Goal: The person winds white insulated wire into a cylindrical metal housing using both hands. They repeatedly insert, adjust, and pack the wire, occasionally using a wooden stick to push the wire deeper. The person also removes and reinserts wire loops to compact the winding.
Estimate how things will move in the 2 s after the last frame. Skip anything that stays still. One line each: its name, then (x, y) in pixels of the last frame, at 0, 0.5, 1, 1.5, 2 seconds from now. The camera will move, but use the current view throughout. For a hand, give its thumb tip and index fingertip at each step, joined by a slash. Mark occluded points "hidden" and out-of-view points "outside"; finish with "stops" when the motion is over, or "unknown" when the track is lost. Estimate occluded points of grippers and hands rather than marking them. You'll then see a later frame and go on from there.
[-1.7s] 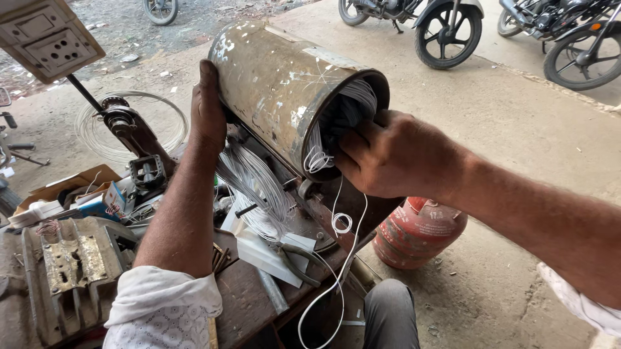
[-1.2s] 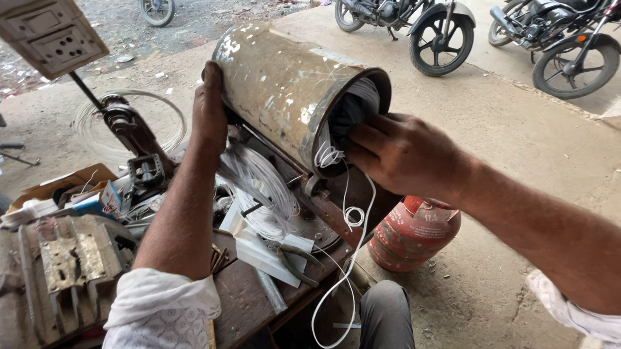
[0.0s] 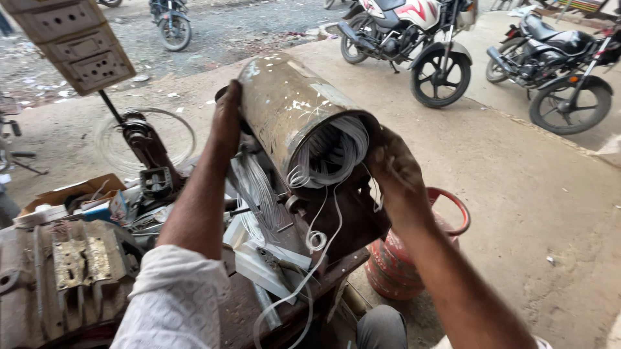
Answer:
rusty metal swivel stand: (335, 218) (316, 232) stops
left hand: (237, 43)/(269, 55) (232, 168)/(207, 111) (301, 214)/(303, 161) (322, 228)/(295, 168) (320, 224)/(299, 174)
right hand: (371, 152)/(366, 129) (321, 201)/(332, 181) (337, 185)/(340, 180) (333, 199)/(329, 175) (337, 213)/(333, 184)

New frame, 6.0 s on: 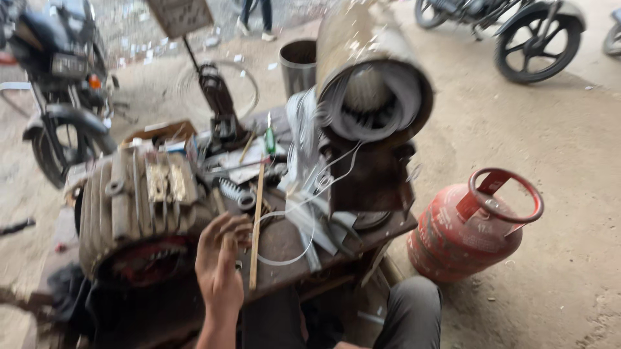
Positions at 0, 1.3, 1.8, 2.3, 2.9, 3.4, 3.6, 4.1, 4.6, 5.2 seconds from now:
cylindrical metal motor housing: (371, 70) (371, 70) (371, 70) (368, 58) (383, 59) (362, 34) (352, 45) (369, 62) stops
folded white insulation sheet: (315, 223) (148, 279) (400, 263) (515, 225) (504, 234) (485, 165) (519, 160) (529, 196) (452, 224) (455, 154)
left hand: (233, 237)/(228, 216) (132, 293)/(50, 294) (331, 224)/(322, 185) (368, 129)/(309, 56) (376, 58)/(398, 28) (419, 85)/(495, 42) (444, 91)/(534, 25) (413, 177)/(437, 89) (395, 181)/(389, 129) (389, 199)/(367, 172)
right hand: outside (383, 300)/(402, 237) (426, 301)/(430, 283) (503, 257)/(517, 255) (503, 267)/(519, 255) (492, 187)/(490, 178) (507, 177)/(508, 166) (559, 222)/(571, 211) (499, 261)/(507, 244) (506, 178)/(497, 171)

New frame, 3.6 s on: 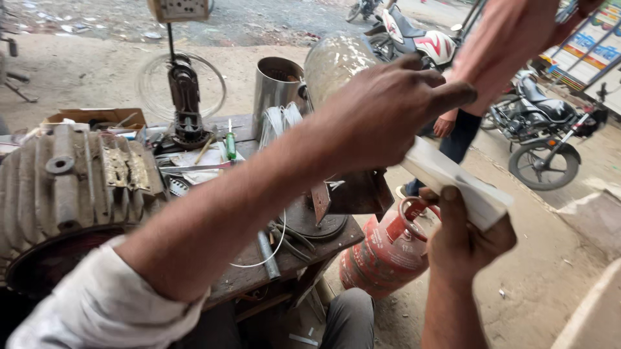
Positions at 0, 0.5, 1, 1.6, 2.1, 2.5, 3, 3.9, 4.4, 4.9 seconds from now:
cylindrical metal motor housing: (344, 76) (355, 92) stops
rusty metal swivel stand: (349, 192) (349, 192) (349, 192) (349, 192) (349, 192) (349, 192) (349, 192) (349, 192) (351, 187) (345, 178)
folded white insulation sheet: (454, 182) (462, 207) (411, 225) (414, 173) (383, 139) (373, 137) (363, 129) (361, 124) stops
left hand: (416, 124)/(480, 91) (391, 184)/(419, 120) (375, 187)/(378, 144) (373, 199)/(362, 175) (373, 242)/(378, 220) (369, 245)/(375, 226) (366, 244)/(372, 228) (318, 236)/(313, 223) (232, 190)/(222, 177) (265, 173)/(246, 148)
right hand: (451, 191)/(451, 184) (479, 227)/(486, 219) (441, 255)/(447, 242) (450, 192)/(446, 186) (417, 153)/(400, 138) (398, 150)/(386, 140) (371, 140)/(378, 142) (384, 199)/(396, 196) (386, 204)/(391, 212) (379, 197)/(384, 204)

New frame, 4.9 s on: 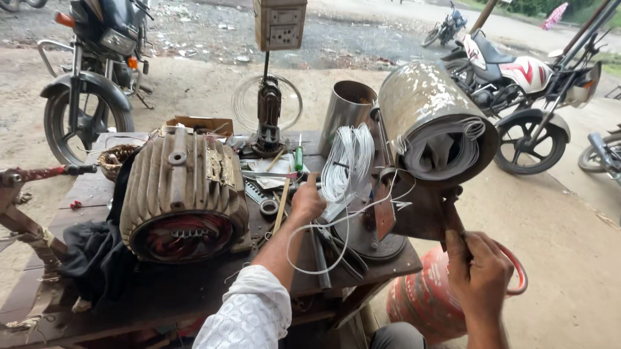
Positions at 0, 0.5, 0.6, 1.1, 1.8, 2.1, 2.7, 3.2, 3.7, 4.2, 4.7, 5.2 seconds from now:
rusty metal swivel stand: (417, 206) (448, 212) stops
folded white insulation sheet: (332, 206) (316, 147) (344, 145) (498, 288) (525, 269) (488, 241) (505, 265) (484, 276) (470, 303) (476, 249) (459, 194) (440, 182)
left hand: (332, 190)/(318, 164) (288, 170)/(280, 149) (318, 195)/(303, 173) (442, 308)/(444, 286) (489, 163)/(543, 107) (468, 137)/(502, 111) (437, 142)/(464, 112) (436, 157)/(462, 112) (478, 139)/(515, 126) (494, 134)/(517, 107) (463, 132)/(465, 102) (462, 134)/(461, 105)
right hand: (453, 231)/(457, 240) (523, 241)/(520, 237) (523, 272)/(519, 251) (464, 319)/(530, 240) (523, 275)/(515, 261) (496, 238)/(489, 233) (511, 266)/(506, 253) (497, 290)/(515, 265) (485, 311)/(493, 289) (498, 253)/(502, 231) (471, 187)/(460, 172) (448, 187)/(457, 183)

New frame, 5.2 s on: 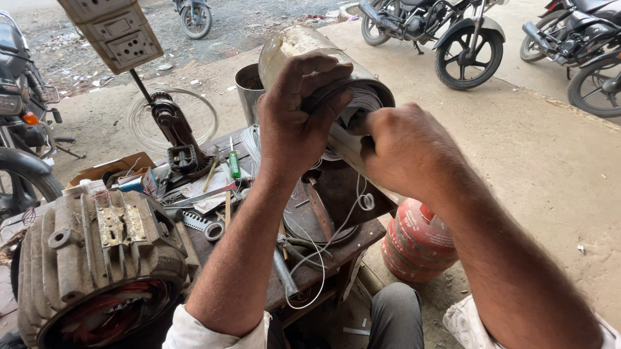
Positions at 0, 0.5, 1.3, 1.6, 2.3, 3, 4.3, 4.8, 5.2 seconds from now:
rusty metal swivel stand: (344, 194) (344, 194) (344, 194) (332, 198) (299, 194) (299, 194) (311, 198) (360, 177) (360, 177)
folded white insulation sheet: (351, 150) (349, 149) (329, 150) (323, 131) (315, 133) (313, 135) hidden hidden hidden
left hand: (347, 94)/(330, 63) (346, 95)/(331, 68) (345, 95)/(329, 68) (322, 96)/(309, 63) (309, 103)/(297, 68) (315, 97)/(302, 64) (296, 147)/(301, 134) (243, 188)/(233, 169) (279, 164)/(279, 144)
right hand: (362, 151)/(371, 143) (362, 152)/(361, 140) (334, 146)/(331, 135) (364, 171)/(367, 159) (311, 194)/(306, 144) (317, 199)/(313, 167) (325, 208)/(330, 202) (451, 126)/(445, 119) (458, 200)/(460, 200)

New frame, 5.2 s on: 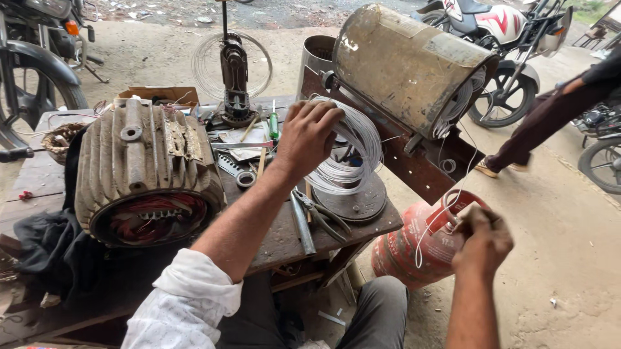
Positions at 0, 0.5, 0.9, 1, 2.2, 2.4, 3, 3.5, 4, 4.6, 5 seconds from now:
white wire coil: (335, 145) (302, 174) (310, 177) (308, 178) (364, 281) (367, 270) (344, 203) (354, 209) (431, 258) (538, 298) outside
bundle of white wire coils: (349, 143) (349, 143) (349, 143) (349, 143) (349, 143) (333, 136) (326, 131) (324, 132) (325, 138) (344, 146) (363, 150)
left hand: (333, 131)/(342, 113) (300, 139)/(303, 135) (301, 150)/(311, 129) (300, 159)/(313, 141) (295, 130)/(295, 128) (290, 114)/(299, 119) (307, 77)/(312, 69) (308, 93)/(308, 88) (293, 89)/(298, 86) (342, 106)/(332, 98) (340, 104)/(326, 84)
right hand: (477, 210)/(479, 211) (425, 241)/(424, 238) (392, 238)/(389, 237) (394, 239)/(391, 238) (430, 240)/(405, 223) (427, 218)/(406, 203) (392, 137)/(372, 136) (395, 133)/(375, 140) (477, 178)/(441, 186) (558, 243)/(521, 256) (583, 295)/(552, 300)

